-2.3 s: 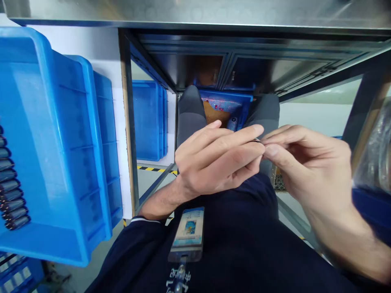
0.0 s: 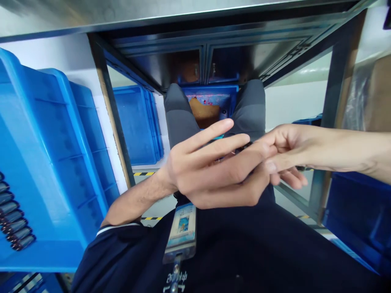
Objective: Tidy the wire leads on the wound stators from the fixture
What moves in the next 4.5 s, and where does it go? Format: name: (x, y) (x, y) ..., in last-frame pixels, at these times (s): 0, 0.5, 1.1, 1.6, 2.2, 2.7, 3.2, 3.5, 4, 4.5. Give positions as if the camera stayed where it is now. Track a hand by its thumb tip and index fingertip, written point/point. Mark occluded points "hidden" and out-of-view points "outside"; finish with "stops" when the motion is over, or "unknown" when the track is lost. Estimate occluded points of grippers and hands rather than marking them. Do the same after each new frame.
steel stator with copper windings: (243, 146) (252, 152) outside outside stops
steel stator with red windings: hidden hidden outside outside (284, 115) (275, 95) (246, 82) (264, 89) (239, 111) (237, 114)
left hand: (246, 167)/(256, 175) (245, 157)/(254, 165) (179, 10)/outside outside unknown
right hand: (258, 172)/(260, 178) (278, 157)/(272, 164) (260, 138)/(284, 143) (221, 174)/(222, 176) (289, 114)/(287, 67) (276, 90)/(264, 78) (239, 94)/(246, 70) (258, 90)/(261, 71) (237, 131)/(252, 80) (246, 114)/(249, 115)

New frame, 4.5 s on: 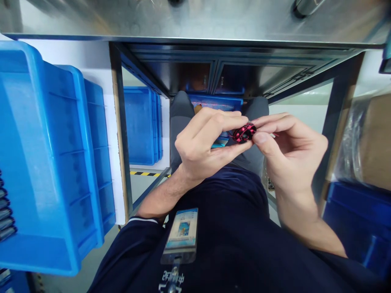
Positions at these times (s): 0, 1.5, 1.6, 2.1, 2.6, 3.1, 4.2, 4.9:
steel stator with red windings: (243, 133) (235, 150) (235, 150) (229, 146) (236, 150) (231, 148) (241, 151) (253, 162)
left hand: (263, 151)/(250, 127) (247, 156)/(244, 144) (245, 159)/(241, 145) (239, 147)/(243, 137) (243, 155)/(247, 143) (249, 155)/(242, 140) (240, 170)/(246, 159) (249, 165)/(264, 157)
right hand: (252, 137)/(254, 136) (247, 150)/(245, 147) (246, 145)/(245, 144) (256, 138)/(246, 123) (245, 137)/(251, 143) (253, 138)/(256, 147) (252, 169)/(258, 167) (262, 164)/(268, 165)

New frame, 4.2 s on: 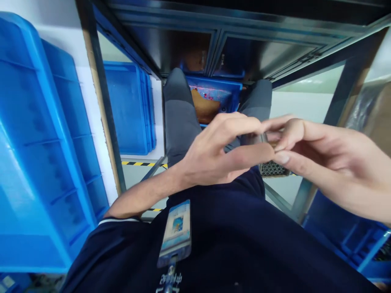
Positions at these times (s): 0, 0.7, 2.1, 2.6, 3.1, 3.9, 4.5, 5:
steel stator with red windings: (255, 140) (270, 153) (264, 150) (270, 149) outside outside stops
steel stator with copper windings: hidden hidden hidden hidden outside outside (311, 119) (295, 129)
left hand: (250, 161)/(261, 150) (262, 157)/(283, 148) (250, 153)/(274, 150) (257, 156)/(280, 164) outside unknown
right hand: (267, 161)/(274, 159) (279, 156)/(285, 157) unknown

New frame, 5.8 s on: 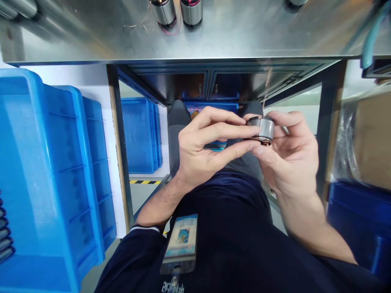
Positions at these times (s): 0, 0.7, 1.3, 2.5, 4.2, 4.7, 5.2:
steel stator with copper windings: (261, 130) (251, 146) (245, 147) (243, 158) (236, 165) (233, 157) (234, 170)
left hand: (259, 154)/(260, 132) (261, 159)/(272, 130) (260, 150)/(256, 136) (272, 164)/(270, 136) (257, 172)/(249, 162) (240, 159)/(238, 156) (235, 144)/(249, 165)
right hand: (248, 152)/(270, 119) (243, 149)/(259, 132) (259, 140)/(261, 140) (256, 167)/(258, 154) (254, 149)/(259, 168) (237, 161)/(239, 142) (243, 174)/(244, 177)

